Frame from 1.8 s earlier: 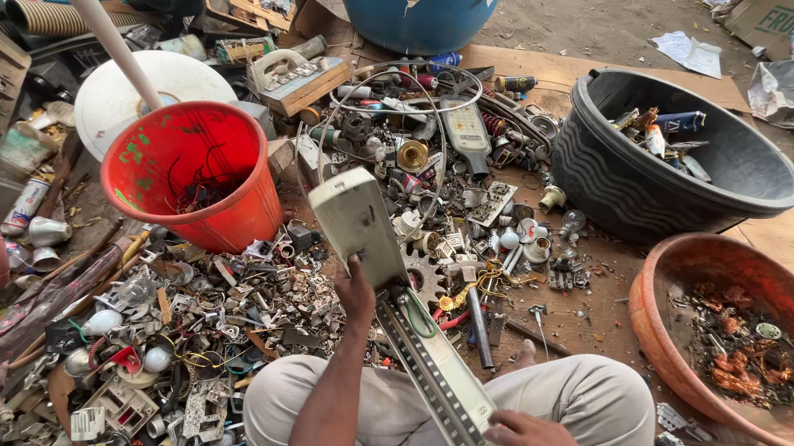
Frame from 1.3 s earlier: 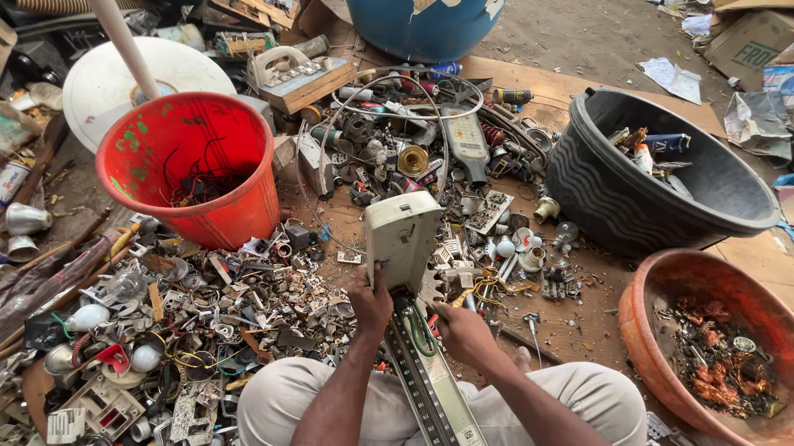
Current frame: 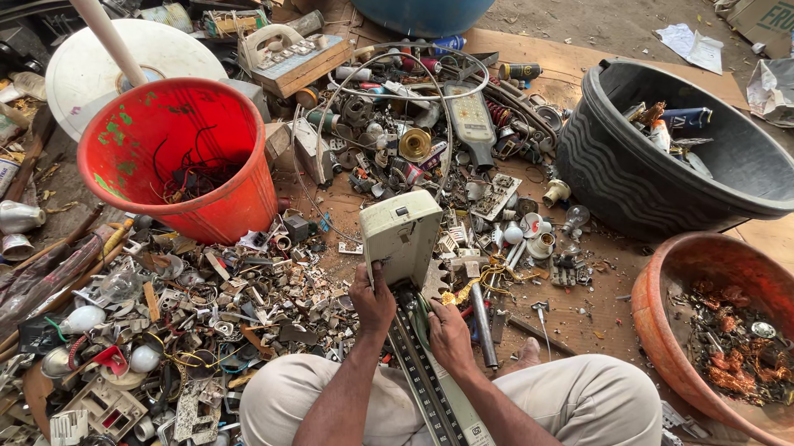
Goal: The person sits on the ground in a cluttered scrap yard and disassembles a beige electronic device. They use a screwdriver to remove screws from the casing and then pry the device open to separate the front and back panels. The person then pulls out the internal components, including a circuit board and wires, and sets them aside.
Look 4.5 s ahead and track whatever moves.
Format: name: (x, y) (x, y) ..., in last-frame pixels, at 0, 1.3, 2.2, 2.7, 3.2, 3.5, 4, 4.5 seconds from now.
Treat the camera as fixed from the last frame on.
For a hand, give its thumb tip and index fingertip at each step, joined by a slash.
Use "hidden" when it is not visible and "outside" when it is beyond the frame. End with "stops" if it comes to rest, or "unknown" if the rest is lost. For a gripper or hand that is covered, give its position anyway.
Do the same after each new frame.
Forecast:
right hand: (432, 312)/(428, 300) (432, 316)/(435, 304) (433, 316)/(437, 309) (436, 310)/(441, 312) (430, 311)/(437, 318) (429, 309)/(432, 324) (426, 308)/(437, 314) (427, 309)/(432, 313)

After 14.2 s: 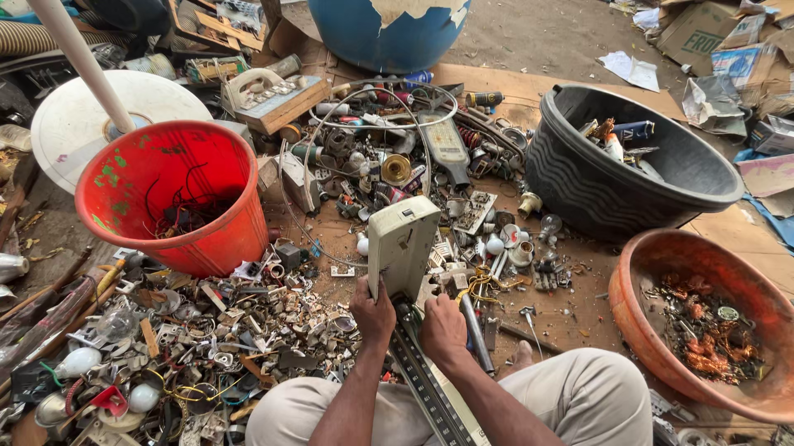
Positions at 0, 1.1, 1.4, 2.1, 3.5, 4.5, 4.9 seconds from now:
small screwdriver: (423, 315) (424, 317) (425, 314) (430, 312) (420, 312) (435, 329) (445, 324)
right hand: (432, 322)/(431, 315) (433, 322)/(431, 321) (425, 314)/(427, 315) (435, 315)/(434, 326) (424, 318)/(427, 316) (443, 336)/(436, 337) (450, 323)/(444, 319)

